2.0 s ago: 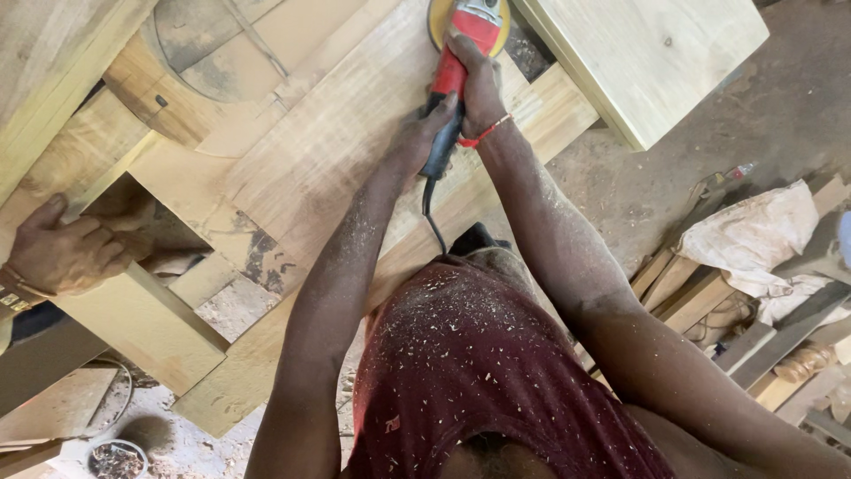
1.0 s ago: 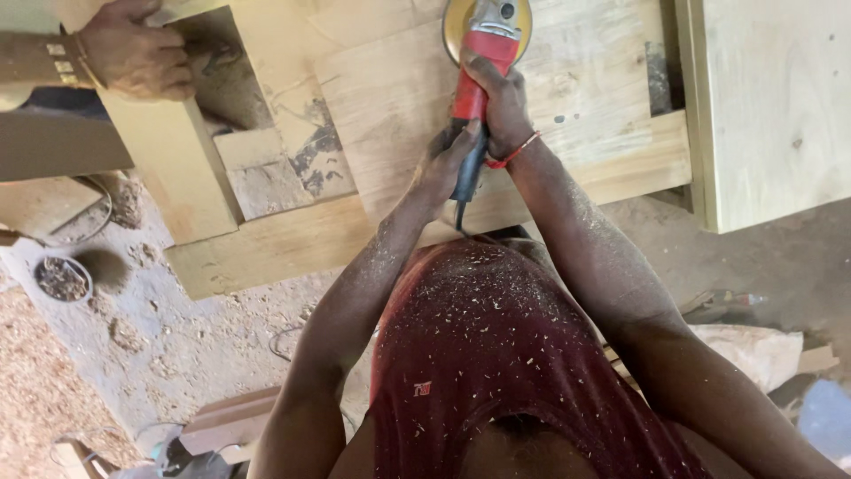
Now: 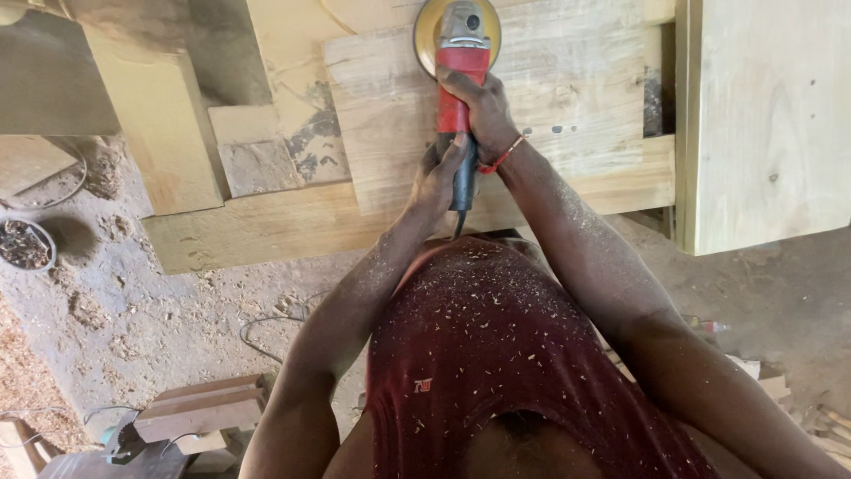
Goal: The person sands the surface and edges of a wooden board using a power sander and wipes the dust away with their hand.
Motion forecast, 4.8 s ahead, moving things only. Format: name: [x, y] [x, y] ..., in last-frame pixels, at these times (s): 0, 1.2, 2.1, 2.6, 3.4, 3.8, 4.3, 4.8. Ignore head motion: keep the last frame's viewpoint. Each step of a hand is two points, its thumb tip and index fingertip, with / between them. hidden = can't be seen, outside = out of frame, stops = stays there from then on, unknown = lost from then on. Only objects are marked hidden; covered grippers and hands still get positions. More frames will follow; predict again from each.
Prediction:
red power sander with yellow disc: [459, 87] [389, 99] [438, 82] [555, 61] [504, 86] [405, 119] [421, 119] [402, 116]
left hand: [461, 137]/[468, 148] [410, 145]/[422, 150] [454, 134]/[460, 142] [560, 115]/[554, 127] [512, 135]/[511, 134] [424, 173]/[430, 168] [452, 168]/[446, 165] [440, 167]/[431, 160]
right hand: [446, 72]/[444, 78] [365, 90]/[368, 94] [423, 73]/[422, 79] [550, 43]/[539, 50] [515, 57]/[488, 67] [393, 109]/[390, 110] [412, 98]/[405, 105] [391, 101]/[390, 105]

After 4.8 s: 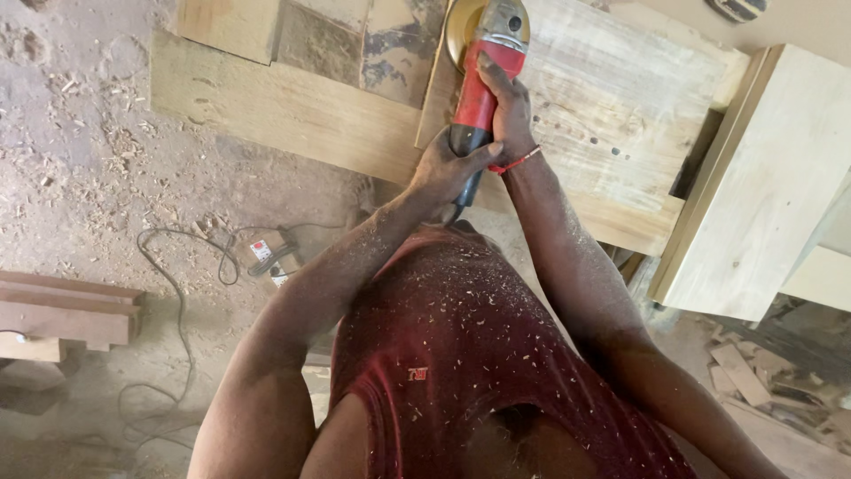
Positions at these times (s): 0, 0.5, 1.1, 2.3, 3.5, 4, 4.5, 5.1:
red power sander with yellow disc: [484, 82] [493, 88] [482, 88] [627, 145] [476, 120] [444, 115] [456, 123] [459, 131]
left hand: [499, 148]/[478, 140] [506, 155]/[487, 146] [494, 154]/[477, 151] [618, 200]/[598, 193] [474, 187]/[460, 179] [450, 184]/[439, 177] [459, 189]/[447, 179] [465, 200]/[450, 187]
right hand: [489, 61]/[472, 66] [499, 67]/[485, 67] [478, 70]/[474, 68] [647, 128]/[621, 128] [476, 103]/[471, 98] [441, 102]/[443, 94] [453, 107]/[452, 103] [457, 119]/[452, 117]

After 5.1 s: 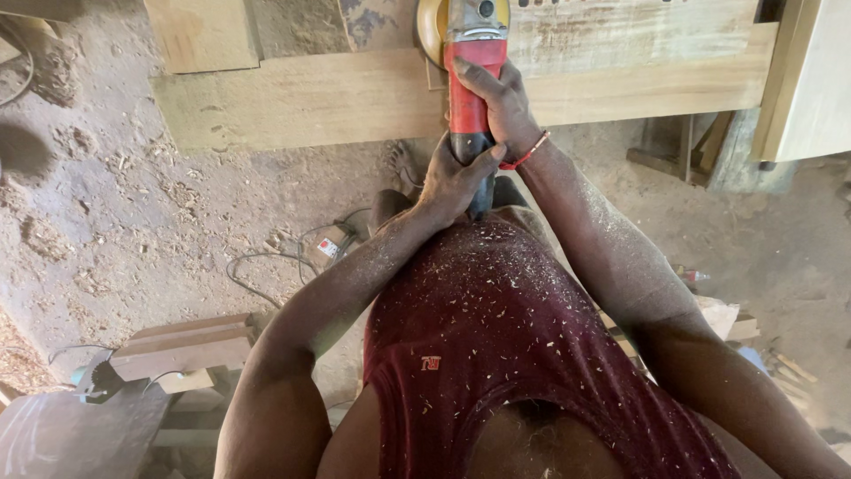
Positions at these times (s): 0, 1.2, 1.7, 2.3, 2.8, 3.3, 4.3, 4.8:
red power sander with yellow disc: [472, 77] [396, 87] [470, 82] [542, 79] [575, 66] [634, 60] [646, 80] [546, 96]
left hand: [502, 151]/[483, 141] [436, 152]/[424, 142] [499, 151]/[485, 136] [556, 149]/[538, 139] [572, 134]/[551, 127] [618, 126]/[592, 125] [634, 144]/[607, 139] [551, 162]/[530, 155]
right hand: [464, 66]/[459, 64] [379, 80]/[381, 72] [463, 69]/[459, 66] [543, 62]/[527, 70] [580, 48]/[565, 51] [653, 37]/[627, 45] [665, 56]/[643, 55] [550, 80]/[539, 74]

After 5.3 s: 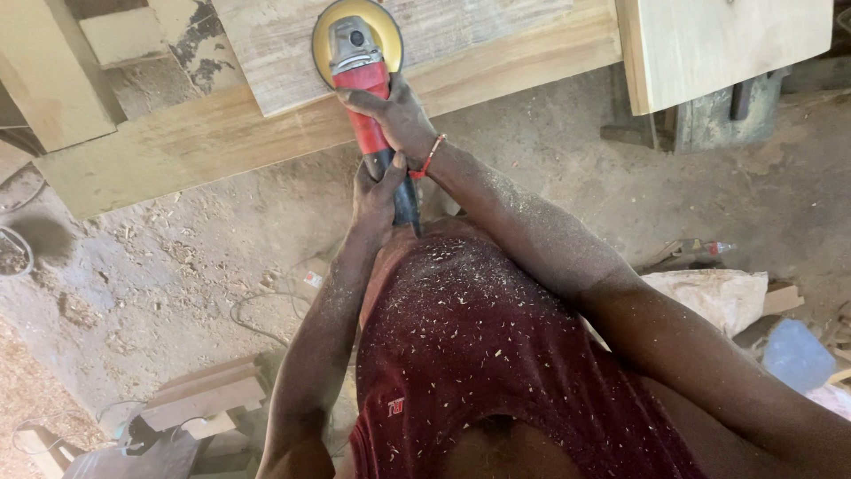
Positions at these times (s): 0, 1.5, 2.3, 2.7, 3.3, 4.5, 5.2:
red power sander with yellow disc: [368, 102] [415, 56] [480, 35] [574, 11] [482, 40] [600, 32] [464, 91]
left hand: [401, 157]/[398, 160] [449, 118]/[444, 120] [503, 104]/[494, 104] [591, 82]/[572, 81] [505, 108]/[495, 111] [610, 98]/[590, 101] [500, 157]/[489, 156]
right hand: [347, 95]/[358, 82] [394, 45]/[395, 38] [465, 20]/[468, 16] outside [469, 22]/[468, 17] [600, 4]/[588, 4] [446, 85]/[451, 71]

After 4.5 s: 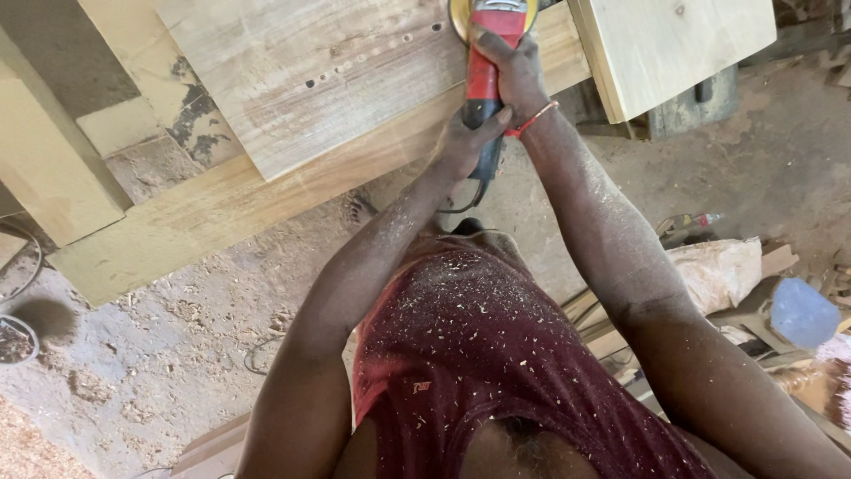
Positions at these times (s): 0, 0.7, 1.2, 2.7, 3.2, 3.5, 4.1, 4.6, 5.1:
red power sander with yellow disc: [489, 56] [376, 126] [281, 164] [311, 171] [287, 172] [345, 156] [444, 109] [358, 132] [340, 138]
left hand: [509, 114]/[501, 116] [416, 182]/[413, 180] [330, 212]/[332, 205] [372, 217]/[360, 197] [349, 215]/[343, 204] [405, 204]/[392, 189] [491, 168]/[470, 148] [413, 185]/[395, 176] [394, 195]/[384, 180]
right hand: [479, 33]/[475, 32] [356, 123]/[365, 108] [257, 173]/[277, 147] [284, 179]/[293, 169] [261, 181]/[270, 172] [319, 159]/[326, 155] [428, 100]/[426, 101] [333, 135]/[340, 123] [313, 138]/[324, 128]

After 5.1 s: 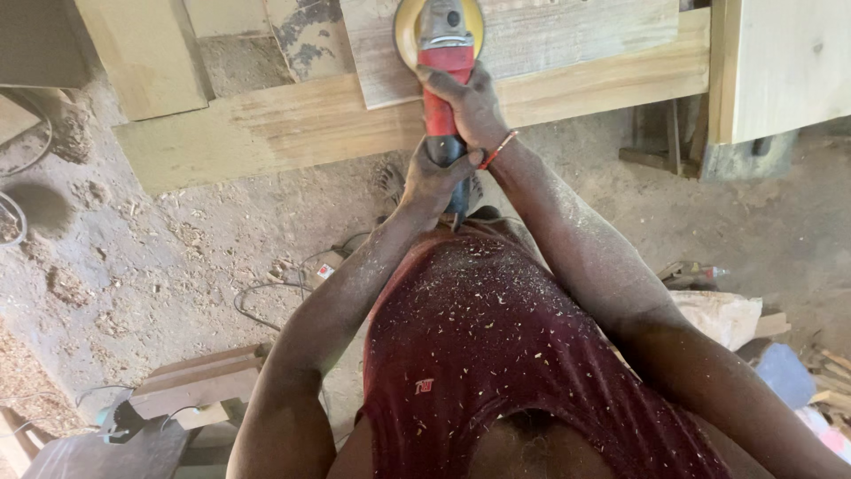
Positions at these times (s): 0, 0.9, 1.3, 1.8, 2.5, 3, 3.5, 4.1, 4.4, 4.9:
red power sander with yellow disc: [443, 84] [503, 58] [423, 61] [542, 34] [471, 27] [573, 13] [635, 2] outside outside outside
left hand: [481, 156]/[462, 142] [528, 130]/[506, 118] [464, 132]/[448, 120] [566, 111]/[545, 97] [502, 106]/[481, 97] [586, 94]/[560, 88] [633, 84]/[607, 77] [517, 69]/[491, 65] [590, 63]/[560, 61] [564, 56]/[539, 58]
right hand: [424, 74]/[429, 70] [493, 40]/[486, 43] [406, 49]/[403, 48] [539, 9]/[529, 14] [455, 9]/[449, 14] outside outside outside outside outside

